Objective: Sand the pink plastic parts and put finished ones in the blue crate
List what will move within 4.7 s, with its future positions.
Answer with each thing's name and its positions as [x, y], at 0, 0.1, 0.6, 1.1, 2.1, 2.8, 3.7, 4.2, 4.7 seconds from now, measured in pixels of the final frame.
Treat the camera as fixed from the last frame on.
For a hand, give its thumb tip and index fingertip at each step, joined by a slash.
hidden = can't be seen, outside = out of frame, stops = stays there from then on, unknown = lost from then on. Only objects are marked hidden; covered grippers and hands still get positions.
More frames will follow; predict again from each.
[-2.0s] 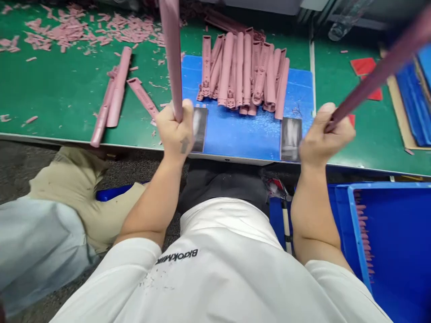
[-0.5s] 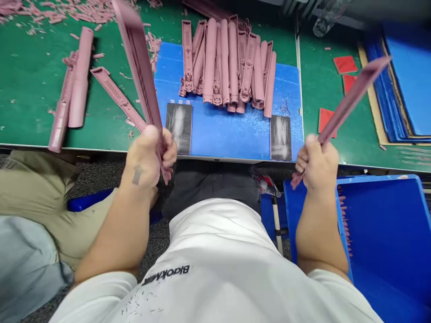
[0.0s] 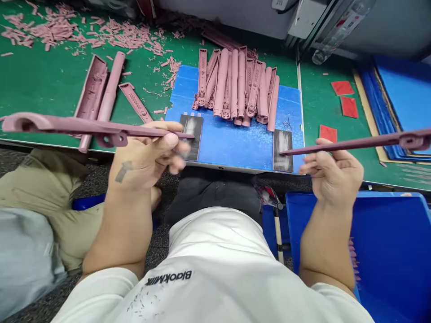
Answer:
long pink plastic part: [98, 130] [95, 126] [139, 55] [145, 53] hidden [164, 35] [150, 101] [158, 120] [198, 85]
long pink plastic part: [357, 144] [358, 149] [365, 100] [352, 108] [341, 65] [373, 68] [348, 118] [335, 141] [260, 99]
left hand: [173, 135]/[174, 126] [171, 121]/[170, 123] [172, 81]/[163, 109] [175, 74]/[165, 98] unknown
right hand: [320, 152]/[318, 145] [319, 138]/[317, 143] [339, 105]/[325, 133] [335, 99]/[322, 126] [309, 77]/[306, 107] [324, 93]/[308, 124] [314, 105]/[293, 124] [305, 114]/[289, 127] [239, 64]/[237, 62]

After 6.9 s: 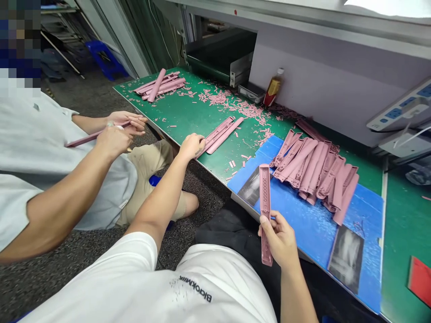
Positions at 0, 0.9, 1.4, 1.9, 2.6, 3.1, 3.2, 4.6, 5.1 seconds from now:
long pink plastic part: [265, 214] [260, 207] [238, 161] stops
long pink plastic part: hidden [211, 136] [211, 133] [211, 132] [202, 115] [220, 115] [230, 115] [317, 176] [319, 186]
long pink plastic part: [217, 139] [217, 139] [217, 139] [214, 139] [229, 131] [346, 207] [382, 230] outside outside
right hand: [262, 215]/[261, 219] [256, 203]/[257, 203] [243, 152]/[248, 155] [221, 140]/[218, 139] [245, 141]/[245, 143] unknown

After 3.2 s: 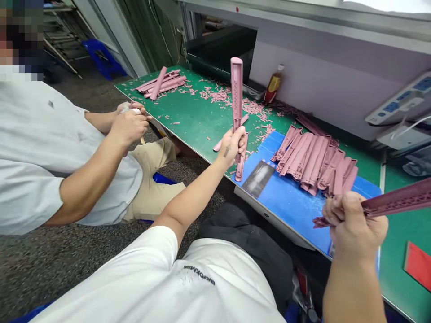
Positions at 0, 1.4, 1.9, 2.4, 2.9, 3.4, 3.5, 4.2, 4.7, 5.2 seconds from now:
long pink plastic part: [237, 108] [312, 158] [313, 164] [308, 163] [262, 143] [264, 148] [262, 146] [264, 145] [251, 183] [247, 193]
long pink plastic part: [380, 205] outside outside outside outside outside outside outside [364, 285] [413, 273]
left hand: [246, 124]/[242, 135] [294, 177]/[274, 185] [296, 178]/[274, 189] [307, 187]/[274, 191] [272, 158]/[256, 169] [274, 161]/[255, 170] [275, 160]/[255, 169] [277, 158]/[257, 168] [261, 188]/[256, 175] [260, 190]/[261, 175]
right hand: [341, 192]/[340, 213] [382, 237]/[363, 255] unknown

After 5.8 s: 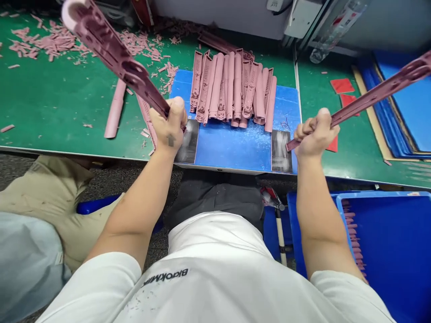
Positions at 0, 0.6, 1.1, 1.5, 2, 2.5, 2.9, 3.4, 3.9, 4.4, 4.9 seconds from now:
long pink plastic part: [128, 70] [130, 58] [123, 69] [165, 45] [166, 40] [143, 49] [165, 50] [125, 62] [77, 162] [58, 145] [110, 224]
long pink plastic part: [360, 103] [364, 100] [354, 121] [340, 72] [335, 67] [351, 77] [339, 68] [357, 101] [355, 177] [348, 172] [310, 213]
left hand: [178, 80]/[170, 108] [163, 75]/[155, 100] [169, 76]/[159, 101] [186, 69]/[174, 81] [189, 69]/[178, 76] [174, 64]/[168, 85] [181, 62]/[172, 94] [167, 75]/[174, 116] [170, 109]/[168, 141] [167, 118]/[166, 148] [168, 156]/[177, 163]
right hand: [336, 100]/[321, 127] [333, 102]/[324, 124] [326, 97]/[318, 123] [313, 85]/[310, 103] [304, 73]/[303, 99] [323, 73]/[309, 107] [317, 82]/[306, 114] [326, 101]/[309, 131] [304, 126]/[302, 148] [303, 138]/[294, 154] [291, 164]/[282, 165]

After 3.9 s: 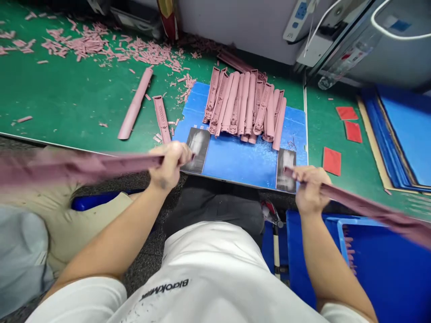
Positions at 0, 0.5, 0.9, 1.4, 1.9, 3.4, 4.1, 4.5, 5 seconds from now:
long pink plastic part: [162, 121] [162, 121] [162, 121] [162, 121] [162, 121] [128, 207] [219, 186] [200, 175] [163, 114]
long pink plastic part: [101, 167] [87, 150] [121, 231] [223, 100] [210, 86] hidden hidden hidden hidden
long pink plastic part: [360, 205] [354, 199] [314, 235] [253, 103] [244, 99] hidden hidden hidden hidden
long pink plastic part: hidden [120, 88] [120, 88] [120, 88] [120, 88] [126, 96] [134, 96] [124, 100] [108, 105]
left hand: [190, 123]/[182, 149] [186, 131]/[179, 155] [181, 164]/[187, 171] [231, 79]/[236, 76] [198, 108]/[209, 95] [125, 112]/[125, 108] [137, 98]/[134, 100] unknown
right hand: [314, 150]/[308, 168] [312, 161]/[300, 173] [297, 183]/[287, 183] [242, 83]/[240, 84] [233, 130]/[233, 110] [143, 227]/[167, 219] [219, 199]/[225, 189] [202, 182]/[205, 176] [158, 96]/[164, 94]

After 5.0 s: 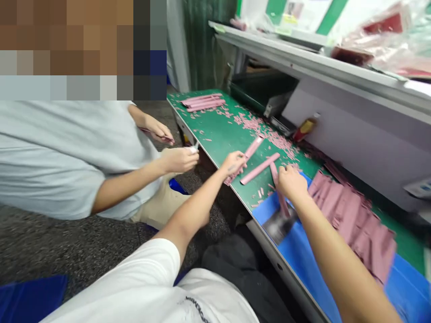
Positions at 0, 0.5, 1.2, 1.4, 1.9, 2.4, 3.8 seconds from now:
long pink plastic part: [260, 169] [287, 158] outside outside outside outside outside
long pink plastic part: [244, 159] [237, 153] [300, 181] [310, 173] [355, 237] [356, 246] [298, 190]
left hand: [246, 158]/[244, 158] [245, 155]/[239, 153] [321, 211]/[287, 210] [326, 193]/[298, 198] [340, 238]/[303, 234] [335, 242]/[307, 243] [302, 207]/[288, 214]
right hand: [276, 173]/[276, 171] [289, 165]/[290, 163] outside outside outside outside outside

